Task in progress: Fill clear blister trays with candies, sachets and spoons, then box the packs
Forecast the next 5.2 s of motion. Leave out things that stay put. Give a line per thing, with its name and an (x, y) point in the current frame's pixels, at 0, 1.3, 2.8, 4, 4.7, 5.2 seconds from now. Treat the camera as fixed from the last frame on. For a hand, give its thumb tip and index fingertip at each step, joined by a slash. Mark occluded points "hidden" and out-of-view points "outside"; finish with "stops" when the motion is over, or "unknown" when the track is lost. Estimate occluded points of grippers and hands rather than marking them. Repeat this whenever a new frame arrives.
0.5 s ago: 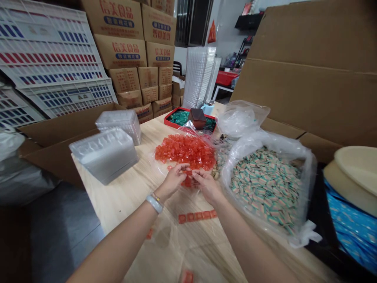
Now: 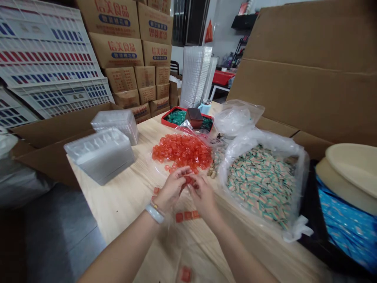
red square candy: (188, 180) (199, 273) (204, 277) stops
red square candy: hidden hidden (209, 252) outside outside hidden
left hand: (191, 181)/(193, 171) (181, 186)/(185, 181) (211, 268)/(208, 258) outside outside/(197, 275) outside
right hand: (192, 184)/(190, 177) outside/(192, 274) (211, 269)/(215, 270) outside outside outside

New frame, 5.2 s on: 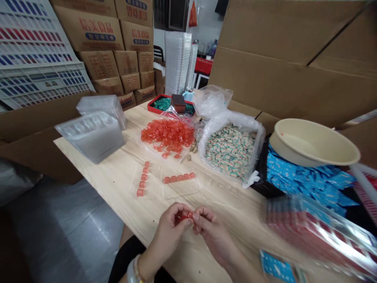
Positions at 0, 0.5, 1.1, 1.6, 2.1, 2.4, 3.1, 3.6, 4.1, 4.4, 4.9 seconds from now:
stuck-together red candies: (187, 215) (214, 233) (221, 229) (350, 227) hidden hidden hidden hidden hidden hidden hidden
red square candy: hidden hidden hidden hidden (204, 238) (207, 242) (204, 229) (217, 245) (210, 241) (210, 241) (206, 239)
left hand: (194, 219)/(191, 214) (208, 237)/(208, 227) (208, 235)/(205, 228) (182, 227)/(186, 216) (212, 229)/(210, 243) (210, 243)/(211, 249) (207, 230)/(206, 235) (225, 245)/(216, 251) (215, 230)/(209, 239) (216, 239)/(213, 246) (206, 233)/(206, 244)
right hand: (195, 214)/(198, 222) (226, 230)/(226, 235) (240, 224)/(237, 231) (292, 222)/(288, 225) (215, 233)/(217, 241) (213, 232)/(216, 238) (209, 227)/(209, 234) (221, 241)/(224, 252) (228, 241)/(227, 252) (218, 240)/(218, 252) (207, 243)/(202, 238)

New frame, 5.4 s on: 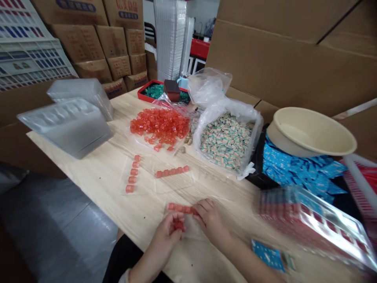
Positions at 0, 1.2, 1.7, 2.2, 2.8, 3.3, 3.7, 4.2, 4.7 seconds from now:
red square candy: (178, 225) (204, 245) (207, 234) (200, 212) (201, 215) (194, 214) stops
red square candy: hidden hidden hidden hidden hidden hidden hidden (170, 146) (179, 145)
left hand: (183, 231)/(184, 219) (212, 243)/(210, 250) (206, 240)/(217, 233) (197, 216)/(200, 215) (196, 222)/(201, 214) (158, 145)/(158, 146) (161, 146)/(160, 146) (167, 137)/(168, 145) (172, 141)/(171, 140)
right hand: (194, 214)/(191, 211) (213, 256)/(206, 248) (213, 243)/(208, 231) (206, 215)/(201, 215) (201, 221)/(197, 213) (200, 188)/(198, 183) (171, 148)/(168, 148) (170, 142)/(170, 145) (179, 144)/(178, 144)

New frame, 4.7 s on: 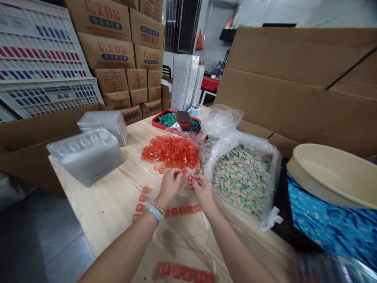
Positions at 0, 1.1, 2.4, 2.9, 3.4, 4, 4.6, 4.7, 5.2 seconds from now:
red square candy: (191, 179) (221, 255) (210, 222) stops
left hand: (184, 175)/(183, 174) (224, 252)/(218, 263) (174, 180)/(178, 181) (177, 180)/(179, 181) (166, 184)/(165, 189) (165, 153)/(166, 158) (161, 164)/(164, 165) (160, 159)/(163, 161) (179, 198)/(175, 210)
right hand: (192, 179)/(191, 179) (223, 258)/(218, 250) (194, 192)/(191, 190) (185, 174)/(185, 178) (179, 186)/(183, 191) (186, 116)/(186, 116) (171, 149)/(169, 144) (170, 161)/(168, 156) (180, 208)/(177, 200)

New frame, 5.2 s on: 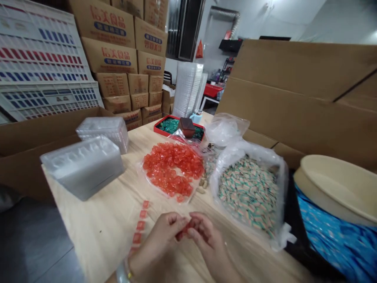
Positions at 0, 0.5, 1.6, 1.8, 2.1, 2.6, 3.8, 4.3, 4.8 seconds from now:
clear blister tray: (236, 259) (236, 259) (231, 252) (229, 255) (237, 262) (237, 262) (237, 262) (237, 262) (242, 263)
red square candy: (186, 228) (265, 267) (227, 238) (223, 240) (228, 239) (238, 243) (231, 241) (238, 250) hidden
red square candy: hidden hidden (174, 194) (199, 228) (207, 247) hidden (221, 252) (231, 260) (261, 264)
left hand: (189, 217)/(183, 231) (206, 214)/(204, 213) (186, 201)/(180, 199) (208, 233)/(201, 230) (221, 253)/(212, 259) (236, 244)/(237, 246) (232, 255)/(227, 267) (239, 259)/(238, 272) (252, 261)/(255, 261)
right hand: (190, 229)/(186, 219) (260, 274)/(252, 267) (230, 246)/(223, 234) (227, 245)/(220, 241) (227, 237)/(222, 238) (242, 241)/(235, 237) (238, 245)/(231, 241) (242, 262)/(238, 250) (264, 268)/(256, 261)

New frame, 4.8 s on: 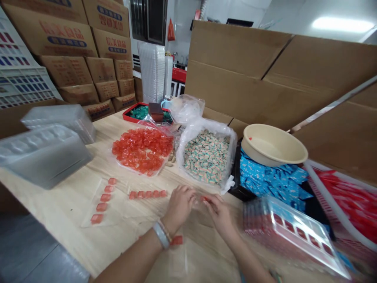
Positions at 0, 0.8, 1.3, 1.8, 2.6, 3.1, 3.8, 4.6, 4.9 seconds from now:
clear blister tray: (196, 207) (194, 205) (194, 205) (194, 205) (194, 205) (193, 203) (195, 205) (198, 212) (207, 226)
red square candy: (181, 196) (181, 196) (181, 196) (181, 196) (181, 196) (183, 190) (187, 192) (186, 193) (189, 201)
red square candy: hidden hidden hidden hidden (191, 196) (189, 193) (193, 196) (193, 198) (213, 226)
red square candy: (205, 201) hidden hidden (197, 200) (197, 200) (195, 197) (199, 201) (200, 203) (224, 234)
red square candy: hidden hidden (146, 162) (158, 174) (204, 200) (202, 201) (206, 205) (207, 209) (233, 241)
red square candy: hidden hidden hidden hidden hidden (153, 152) (206, 243) (212, 211) (238, 242)
left hand: (196, 199)/(199, 199) (156, 172)/(155, 172) (147, 162)/(146, 167) (159, 170)/(158, 178) (156, 155)/(155, 155) (154, 154)/(156, 153) (202, 239)/(200, 227) (202, 224)/(205, 221) (212, 237)/(217, 234)
right hand: (204, 202)/(201, 201) (180, 180)/(176, 178) (150, 161)/(144, 159) (159, 176)/(156, 171) (206, 200)/(203, 202) (202, 202)/(201, 198) (207, 247)/(200, 238) (209, 234)/(209, 207) (220, 233)/(216, 215)

